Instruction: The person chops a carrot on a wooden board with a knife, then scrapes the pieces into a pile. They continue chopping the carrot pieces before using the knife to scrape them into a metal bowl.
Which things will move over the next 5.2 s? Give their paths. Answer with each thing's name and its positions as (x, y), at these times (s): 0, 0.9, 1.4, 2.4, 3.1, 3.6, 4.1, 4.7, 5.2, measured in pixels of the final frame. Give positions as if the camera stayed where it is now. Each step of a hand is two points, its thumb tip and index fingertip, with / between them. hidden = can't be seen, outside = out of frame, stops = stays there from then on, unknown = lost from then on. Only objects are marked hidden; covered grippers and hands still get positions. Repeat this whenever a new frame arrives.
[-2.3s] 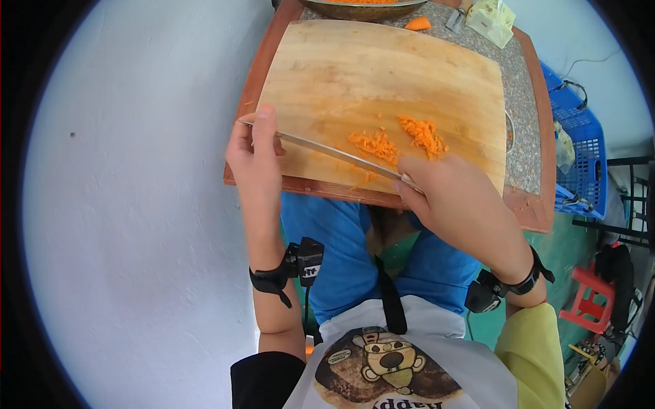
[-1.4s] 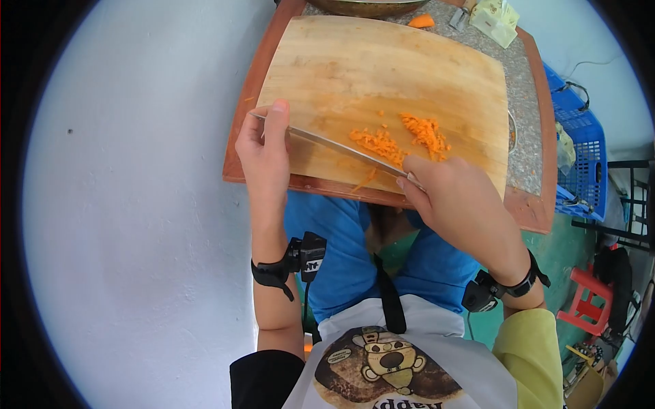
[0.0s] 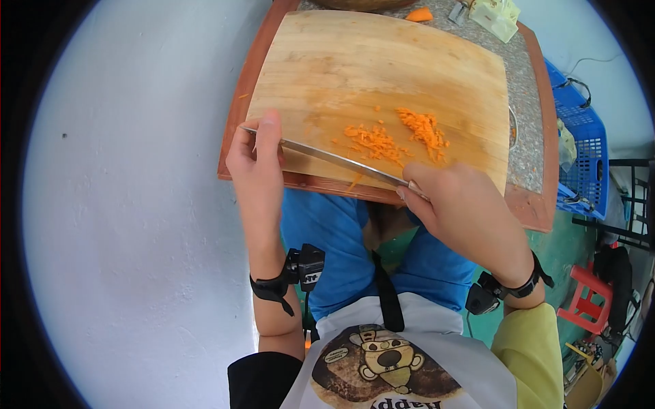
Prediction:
steel cleaver with black handle: (348, 164) (404, 114) (372, 154) (344, 154) (339, 155) (333, 154) (321, 149) (321, 151) (324, 144)
left hand: (267, 109)/(277, 132) (358, 169)/(342, 172) (292, 145)/(293, 161) (264, 99)/(283, 113) (258, 100)/(276, 114) (250, 100)/(269, 108) (235, 92)/(256, 106) (239, 94)/(260, 113) (236, 92)/(257, 103)
right hand: (409, 193)/(422, 193) (469, 176)/(483, 182) (438, 200)/(457, 205) (408, 195)/(424, 199) (399, 193)/(414, 193) (394, 193)/(408, 193) (379, 187)/(396, 185) (381, 188)/(397, 188) (387, 185)/(402, 186)

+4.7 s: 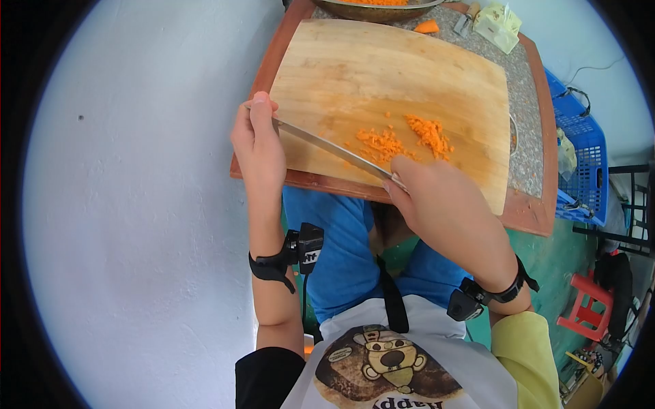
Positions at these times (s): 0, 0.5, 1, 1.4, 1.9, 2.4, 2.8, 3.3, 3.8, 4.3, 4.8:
steel cleaver with black handle: (336, 150) (338, 144) (346, 132) (355, 140) (343, 143) (343, 143) (333, 141) (396, 142) (383, 135) (367, 126) (361, 132)
left hand: (259, 93)/(277, 113) (256, 91)/(275, 103) (276, 75)/(289, 94) (280, 86)/(294, 102) (266, 84)/(281, 107) (265, 92)/(283, 109) (251, 89)/(267, 106) (319, 85)/(331, 109) (303, 73)/(314, 100) (284, 71)/(299, 96) (275, 84)/(292, 104)
right hand: (391, 186)/(406, 187) (397, 184)/(410, 185) (402, 172)/(419, 173) (406, 178)/(420, 179) (399, 179)/(412, 180) (400, 181)/(412, 180) (378, 167)/(391, 169) (446, 179)/(455, 178) (435, 170)/(444, 173) (418, 159)/(428, 160) (416, 160)/(427, 160)

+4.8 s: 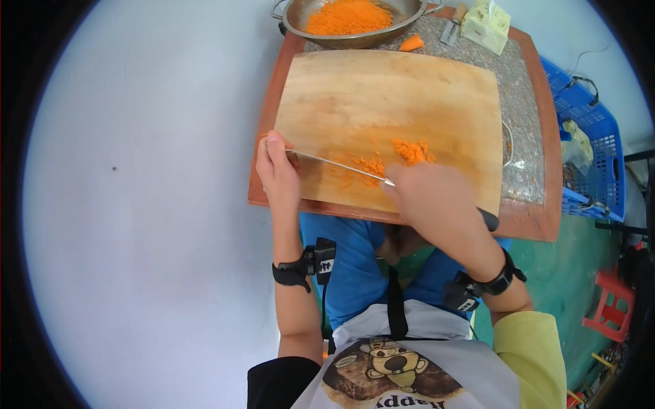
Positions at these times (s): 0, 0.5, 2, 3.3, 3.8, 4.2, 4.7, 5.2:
steel cleaver with black handle: (344, 167) (350, 168) (332, 177) (346, 159) (352, 165) (349, 170) (340, 171) (332, 167)
left hand: (270, 132)/(288, 146) (278, 139)/(296, 151) (264, 143)/(281, 152) (273, 130)/(291, 143) (281, 139)/(297, 153) (276, 142)/(292, 157) (264, 145)/(281, 157) (261, 140)/(281, 147)
right hand: (392, 187)/(404, 185) (400, 188)/(413, 186) (376, 196)/(392, 198) (394, 176)/(409, 177) (398, 183)/(415, 183) (402, 188)/(414, 187) (396, 190)/(407, 188) (388, 182)/(399, 183)

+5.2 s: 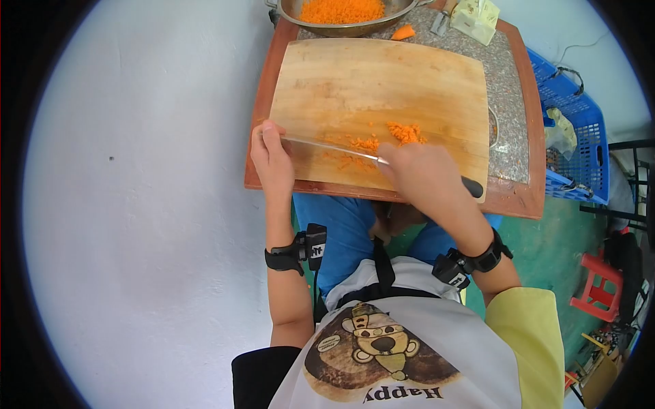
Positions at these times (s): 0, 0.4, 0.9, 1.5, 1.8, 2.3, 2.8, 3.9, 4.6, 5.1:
steel cleaver with black handle: (334, 148) (360, 136) (355, 130) (351, 134) (343, 138) (350, 141) (354, 149) (372, 157) (374, 143) (398, 131)
left hand: (264, 123)/(282, 130) (292, 110)/(306, 122) (282, 101)/(301, 114) (280, 103)/(296, 120) (270, 111)/(287, 123) (282, 110)/(297, 126) (285, 115)/(300, 131) (310, 124)/(318, 134) (306, 107)/(316, 121) (332, 96)/(340, 113)
right hand: (386, 161)/(397, 162) (405, 157)/(419, 157) (406, 151)/(417, 151) (395, 150)/(410, 151) (387, 152)/(397, 154) (394, 162)/(408, 163) (399, 169)/(412, 172) (420, 178)/(432, 180) (420, 162)/(430, 165) (442, 151)/(452, 154)

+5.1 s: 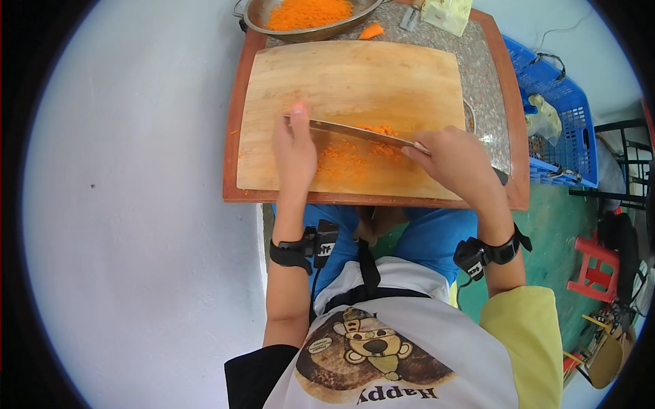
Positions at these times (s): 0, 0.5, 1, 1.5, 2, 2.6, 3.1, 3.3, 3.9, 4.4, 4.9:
steel cleaver with black handle: (364, 134) (364, 139) (370, 130) (362, 118) (342, 117) (336, 122) (329, 125) (345, 128) (352, 135) (337, 135) (330, 141)
left hand: (295, 105)/(307, 121) (296, 107)/(304, 120) (298, 101)/(308, 115) (286, 92)/(301, 104) (264, 93)/(281, 108) (261, 99)/(277, 112) (257, 103)/(274, 114) (266, 104)/(283, 115) (279, 105)/(293, 120) (261, 106)/(277, 120) (258, 116)/(275, 126)
right hand: (412, 151)/(424, 152) (408, 155)/(423, 155) (418, 147)/(430, 148) (414, 138)/(422, 138) (389, 129)/(398, 130) (382, 134)/(391, 135) (377, 139)/(388, 140) (392, 141)/(403, 143) (396, 149)/(412, 151) (384, 152)/(395, 150) (375, 158)/(393, 159)

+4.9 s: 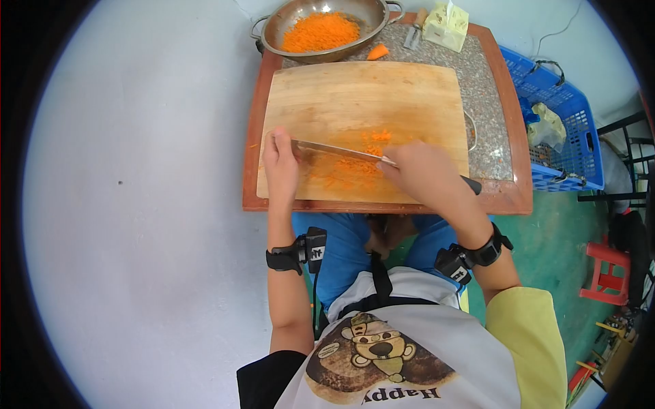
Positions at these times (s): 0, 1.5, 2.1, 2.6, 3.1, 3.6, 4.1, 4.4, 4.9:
steel cleaver with black handle: (342, 151) (372, 125) (356, 152) (354, 157) (355, 160) (355, 163) (356, 168) (348, 172) (353, 169)
left hand: (278, 129)/(293, 139) (312, 102)/(321, 112) (290, 132)/(304, 140) (293, 135)/(307, 144) (291, 134)/(304, 145) (290, 135)/(305, 148) (291, 140)/(307, 154) (286, 147)/(300, 158) (289, 146)/(304, 155)
right hand: (382, 166)/(398, 167) (416, 139)/(428, 141) (399, 167)/(410, 167) (396, 171)/(412, 173) (401, 173)/(413, 176) (396, 176)/(414, 178) (403, 183)/(416, 187) (394, 188)/(411, 192) (399, 186)/(411, 187)

